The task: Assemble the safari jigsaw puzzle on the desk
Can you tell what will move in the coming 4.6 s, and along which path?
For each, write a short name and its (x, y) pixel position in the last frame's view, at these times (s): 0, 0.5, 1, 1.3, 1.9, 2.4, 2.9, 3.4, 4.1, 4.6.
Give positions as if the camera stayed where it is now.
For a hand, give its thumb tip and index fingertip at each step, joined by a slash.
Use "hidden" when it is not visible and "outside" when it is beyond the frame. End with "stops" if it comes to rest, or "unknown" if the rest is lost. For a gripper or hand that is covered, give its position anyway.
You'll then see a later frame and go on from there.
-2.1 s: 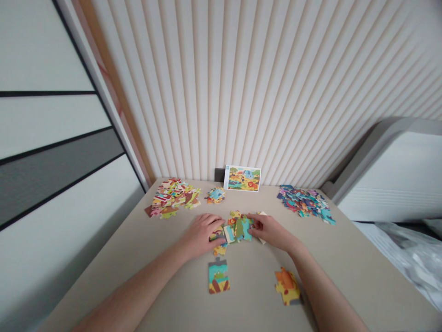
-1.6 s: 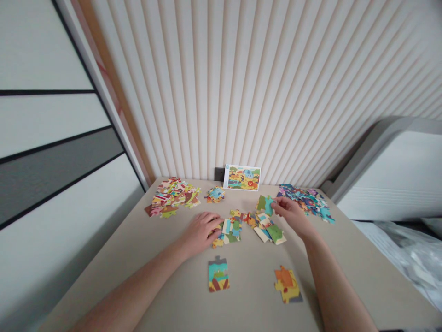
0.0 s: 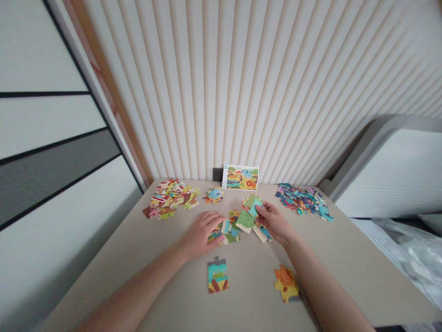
teal and green puzzle piece: (253, 205) (244, 212) (243, 213) (241, 213) (243, 210) (236, 228) (237, 238) stops
green corner puzzle piece with cream edge: (245, 221) (229, 222) (225, 221) (224, 221) (226, 221) (218, 219) (232, 222) (267, 205) stops
left hand: (223, 236)/(228, 220) (218, 221)/(224, 215) (215, 218)/(220, 214) (215, 217)/(221, 214) (216, 217)/(220, 212) (209, 214)/(216, 211) (219, 222)/(223, 214) (220, 228)/(226, 229) (229, 239)/(236, 225) (224, 236)/(231, 220)
right hand: (256, 206)/(256, 206) (246, 211)/(247, 209) (246, 213)/(249, 212) (246, 212)/(245, 208) (248, 212)/(251, 205) (241, 221)/(237, 215) (241, 219)/(240, 219) (273, 206)/(274, 203) (258, 223)/(259, 215) (269, 206)/(266, 204)

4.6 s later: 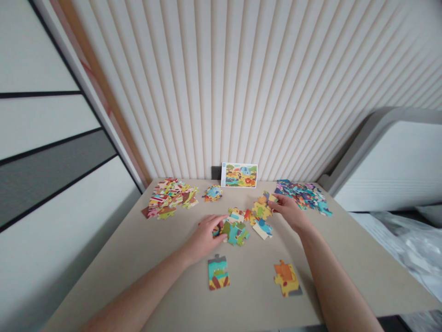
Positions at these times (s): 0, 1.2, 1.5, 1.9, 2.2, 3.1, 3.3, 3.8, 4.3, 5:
teal and green puzzle piece: (235, 233) (220, 222) (221, 223) (221, 223) (221, 224) (198, 200) (201, 200) (219, 218) (206, 206) (209, 217)
yellow and orange puzzle piece: (263, 208) (255, 220) (255, 223) (255, 223) (255, 223) hidden hidden hidden hidden hidden
pile of safari puzzle pieces: (240, 224) (240, 224) (240, 224) (240, 224) (240, 224) (226, 228) (226, 228) (225, 227) (223, 226) (231, 226)
left hand: (224, 234)/(230, 218) (218, 217)/(217, 221) (218, 219)/(217, 222) (219, 220)/(217, 223) (219, 220)/(217, 223) (197, 201)/(194, 195) (198, 202)/(196, 196) (218, 221)/(220, 215) (209, 212)/(208, 211) (208, 219)/(206, 223)
right hand: (268, 202)/(266, 200) (259, 211)/(256, 205) (258, 214)/(254, 208) (260, 214)/(255, 209) (259, 210)/(257, 199) (244, 234)/(238, 224) (244, 234)/(245, 228) (234, 225)/(237, 217) (234, 226)/(232, 213) (256, 209)/(251, 209)

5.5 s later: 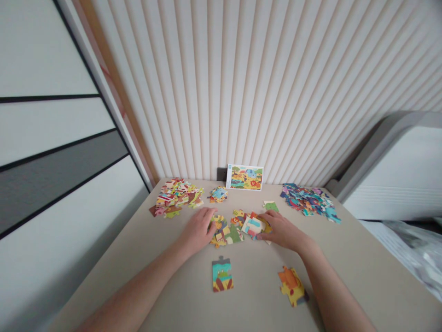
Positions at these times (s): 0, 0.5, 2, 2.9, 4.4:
pile of safari puzzle pieces: (238, 228) (237, 228) (182, 248) (183, 248) (174, 255)
small stack of blue puzzle pieces: (218, 195) (218, 195) (216, 198) (194, 231) (200, 226)
left hand: (213, 222)/(219, 213) (221, 239)/(227, 219) (162, 264)/(176, 252) (176, 253)/(182, 230) (197, 246)/(203, 221)
right hand: (257, 235)/(256, 217) (254, 237)/(254, 221) (205, 215)/(209, 202) (193, 234)/(191, 211) (241, 240)/(238, 222)

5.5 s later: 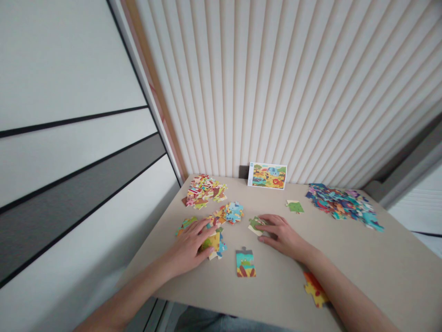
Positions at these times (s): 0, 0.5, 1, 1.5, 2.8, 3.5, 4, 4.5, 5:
green treetop puzzle piece: (257, 226) (256, 226) (256, 227) (256, 226) (262, 214) (261, 211) (254, 207) stops
pile of safari puzzle pieces: (203, 238) (201, 240) (195, 238) (190, 236) stops
left hand: (209, 246)/(219, 227) (196, 244)/(201, 225) (210, 258)/(219, 236) (201, 255)/(210, 235) (249, 234)/(254, 230) (254, 242)/(257, 241) (256, 254)/(253, 250) (240, 224)/(245, 216) (258, 232)/(261, 216)
right hand: (262, 239)/(255, 228) (262, 239)/(255, 227) (262, 239)/(254, 227) (261, 240)/(256, 227) (271, 217)/(267, 214) (260, 215)/(261, 206) (277, 206)/(273, 199) (297, 215)/(290, 209) (297, 214)/(291, 205)

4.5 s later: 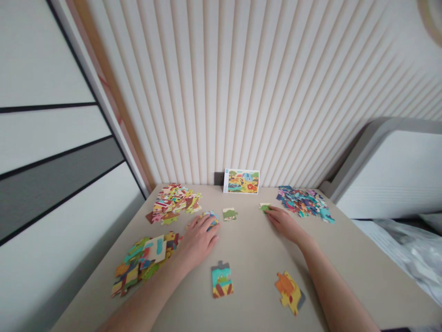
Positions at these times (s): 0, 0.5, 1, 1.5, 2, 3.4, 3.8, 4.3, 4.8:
small stack of blue puzzle pieces: (209, 219) (201, 223) stops
teal crocodile puzzle piece: (222, 280) (222, 280) (222, 280) (224, 275) (229, 274) stops
orange and yellow corner puzzle piece: (290, 292) (290, 292) (290, 292) (294, 280) (293, 281) (297, 290) (324, 330) stops
tree trunk puzzle piece: (126, 279) (126, 279) (126, 279) (126, 279) (126, 279) (125, 267) (235, 253) (234, 226) (225, 224)
left hand: (216, 236)/(221, 226) (235, 241)/(237, 224) (231, 237)/(234, 222) (223, 314)/(235, 289) (228, 310)/(241, 288) (118, 292)/(114, 272) (226, 261)/(235, 246) (218, 231)/(225, 220) (212, 229)/(219, 221)
right hand: (270, 217)/(263, 212) (270, 216)/(265, 208) (271, 221)/(266, 209) (297, 293)/(285, 268) (293, 290)/(285, 267) (302, 287)/(295, 270) (256, 245)/(247, 233) (237, 225)/(237, 213) (229, 227)/(228, 222)

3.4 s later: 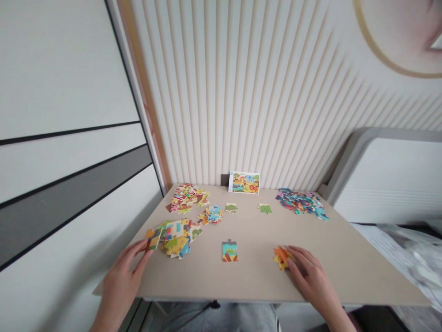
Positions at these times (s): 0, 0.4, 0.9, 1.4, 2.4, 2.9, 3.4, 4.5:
tree trunk puzzle piece: (153, 238) (235, 230) (236, 217) (228, 216) (231, 218) stops
left hand: (150, 252)/(146, 241) (228, 233)/(235, 223) (223, 218)/(229, 210) (218, 217)/(224, 212) (227, 224)/(233, 221) (228, 223)/(232, 219) stops
right hand: (290, 263)/(286, 252) (251, 223)/(245, 217) (238, 215)/(239, 207) (232, 217)/(231, 214) (234, 214)/(231, 211) (235, 215)/(231, 211) (234, 215)/(230, 212) (240, 214)/(235, 209)

